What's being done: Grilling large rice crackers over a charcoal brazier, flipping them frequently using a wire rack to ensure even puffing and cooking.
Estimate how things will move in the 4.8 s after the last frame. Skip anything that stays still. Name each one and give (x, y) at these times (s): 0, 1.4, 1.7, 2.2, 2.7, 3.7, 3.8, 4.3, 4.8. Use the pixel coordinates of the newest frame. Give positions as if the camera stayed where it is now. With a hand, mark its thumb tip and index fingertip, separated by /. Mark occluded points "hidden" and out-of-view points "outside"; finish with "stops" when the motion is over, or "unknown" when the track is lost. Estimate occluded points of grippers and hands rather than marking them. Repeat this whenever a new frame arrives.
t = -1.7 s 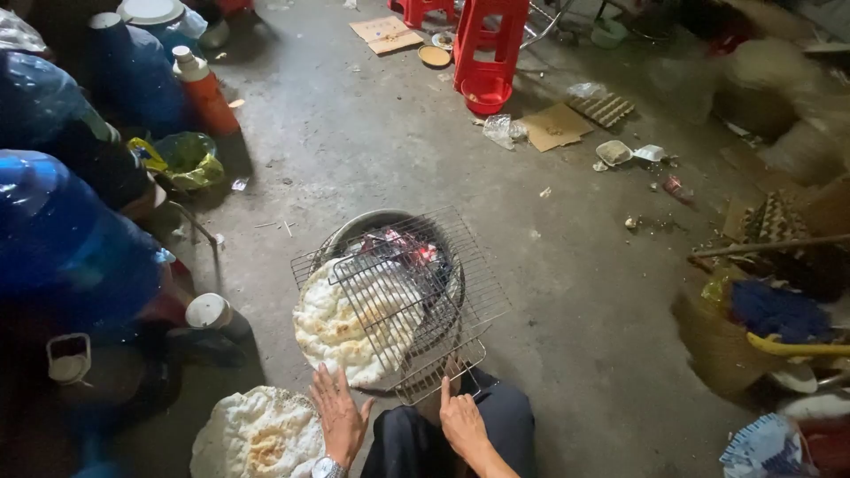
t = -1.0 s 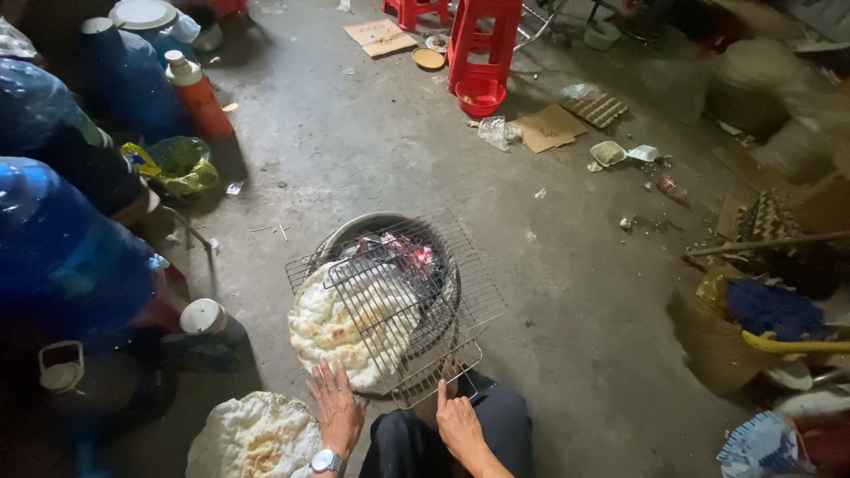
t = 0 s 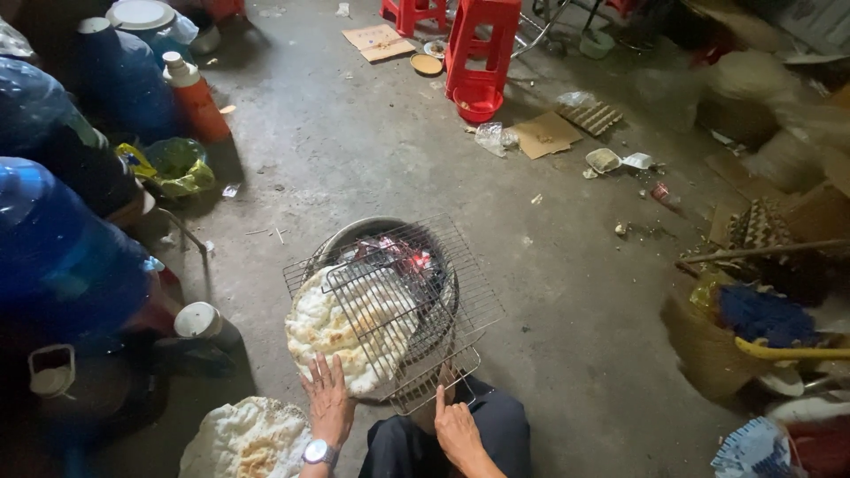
puffed white rice cracker: (349, 329) (366, 300) (356, 324) (357, 327) (357, 327) (354, 327) (354, 327) (351, 294) (371, 331)
wire rack with handle: (400, 328) (388, 201) (400, 273) (399, 330) (398, 329) (395, 332) (394, 332) (394, 255) (381, 250)
left hand: (344, 401)/(335, 355) (315, 305)/(309, 297) (299, 340)/(285, 348) (302, 370)/(279, 367) (362, 411)/(334, 367) (347, 392)/(344, 353) (346, 393)/(344, 351) (353, 303)/(351, 291) (313, 332)/(316, 338)
right hand: (446, 418)/(442, 386) (452, 173)/(445, 163) (439, 330)/(440, 292) (436, 416)/(440, 386) (438, 421)/(439, 389) (437, 425)/(437, 391) (437, 425)/(438, 391) (460, 282)/(463, 245) (439, 267)/(427, 237)

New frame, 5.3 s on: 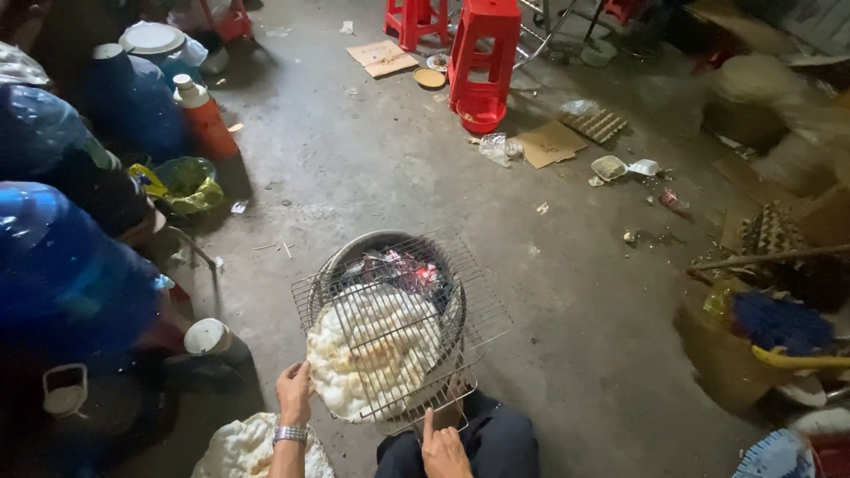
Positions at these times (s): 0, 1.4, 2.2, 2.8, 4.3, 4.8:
wire rack with handle: (398, 348) (398, 345) (398, 345) (399, 345) (404, 313) (403, 343)
left hand: (306, 363)/(301, 364) (373, 437)/(346, 395) (377, 432)/(348, 388) (375, 430)/(352, 387) (364, 404)/(366, 399) (356, 421)/(367, 417)
right hand: (430, 439)/(429, 408) (431, 441)/(430, 410) (430, 446)/(429, 413) (431, 447)/(429, 413) (445, 401)/(444, 368) (441, 441)/(439, 405)

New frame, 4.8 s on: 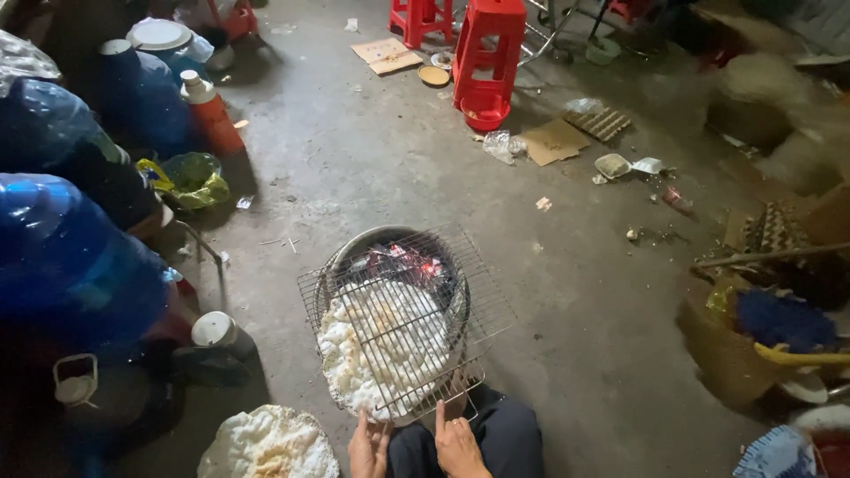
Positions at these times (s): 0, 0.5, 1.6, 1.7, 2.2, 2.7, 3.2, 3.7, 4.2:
puffed white rice cracker: (382, 349) (383, 350) (382, 350) (382, 350) (381, 336) (261, 372) outside outside (253, 473)
wire rack with handle: (406, 339) (407, 340) (406, 341) (406, 341) (415, 308) (383, 267) (397, 305) (423, 331) (406, 355)
left hand: (360, 415)/(371, 411) (351, 434)/(341, 424) (369, 428)/(369, 382) (366, 428)/(369, 381) (359, 383)/(377, 356) (181, 401)/(184, 386) outside outside (321, 435)/(312, 434)
right hand: (444, 435)/(442, 400) (445, 437)/(443, 402) (444, 440)/(441, 405) (443, 441)/(440, 405) (461, 382)/(450, 345) (458, 277)/(449, 242) (447, 394)/(437, 360) (461, 445)/(460, 404) (449, 437)/(440, 407)

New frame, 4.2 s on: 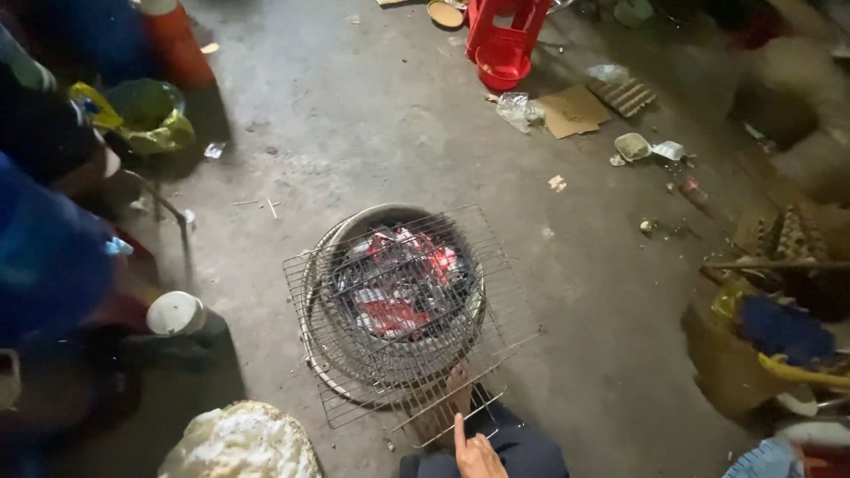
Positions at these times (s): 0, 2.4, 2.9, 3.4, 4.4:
wire rack with handle: (422, 352) hidden hidden (410, 331) (436, 357)
thin translucent rice cracker: hidden outside outside outside (392, 365)
left hand: (324, 433)/(313, 429) outside outside outside (353, 389)/(352, 397)

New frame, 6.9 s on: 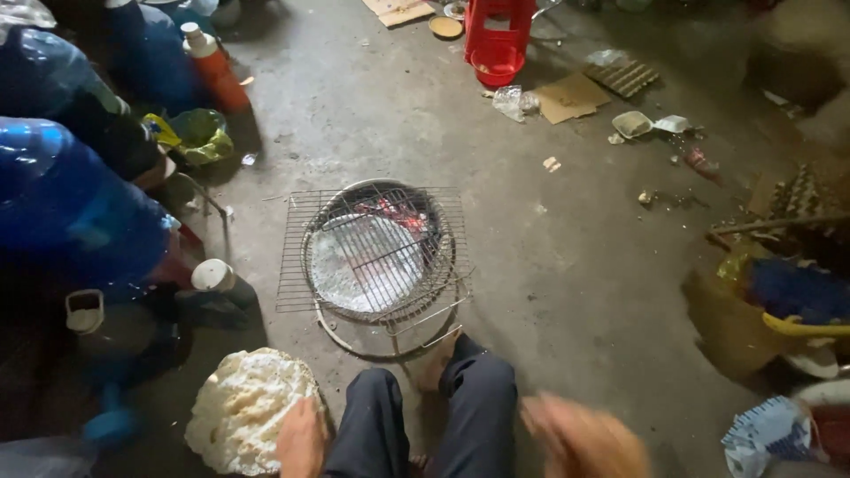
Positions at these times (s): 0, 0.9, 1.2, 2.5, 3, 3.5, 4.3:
left hand: (320, 416)/(314, 410) (352, 319)/(356, 292) (356, 315)/(357, 290) (344, 359)/(346, 324) (346, 359)/(349, 325) (341, 370)/(351, 330) (348, 367)/(351, 329)
right hand: (508, 389)/(512, 368) (436, 351)/(431, 330) (437, 352)/(439, 344) (438, 356)/(442, 354) stops

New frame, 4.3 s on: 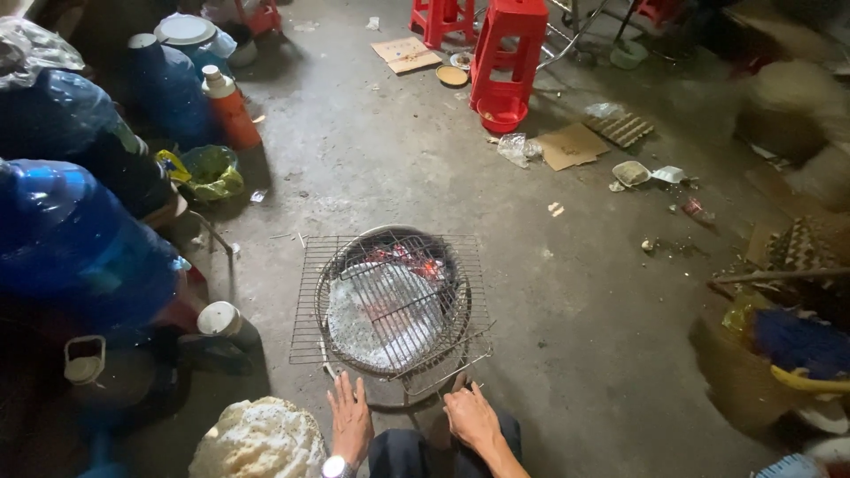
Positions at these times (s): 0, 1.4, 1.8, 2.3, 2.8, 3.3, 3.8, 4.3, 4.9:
wire rack with handle: (413, 316) (411, 315) (412, 316) (413, 319) (413, 317) (412, 318) (419, 280) (396, 233) (407, 314)
thin translucent rice cracker: (384, 316) (384, 317) (384, 318) (385, 321) (386, 320) (384, 321) (386, 297) (389, 314) (386, 317)
left hand: (353, 418)/(358, 377) (365, 392)/(366, 355) (364, 390)/(367, 351) (367, 385)/(371, 350) (366, 383)/(373, 346) (370, 374)/(374, 347) (378, 332)/(385, 317) (349, 358)/(351, 354) (356, 375)/(360, 373)
right hand: (448, 408)/(454, 409) (447, 413)/(451, 411) (448, 418)/(454, 415) (448, 420)/(455, 418) (447, 420)/(455, 419) (453, 418)/(454, 415) (464, 336)/(452, 308) (450, 243)/(441, 243) (428, 409)/(434, 376)

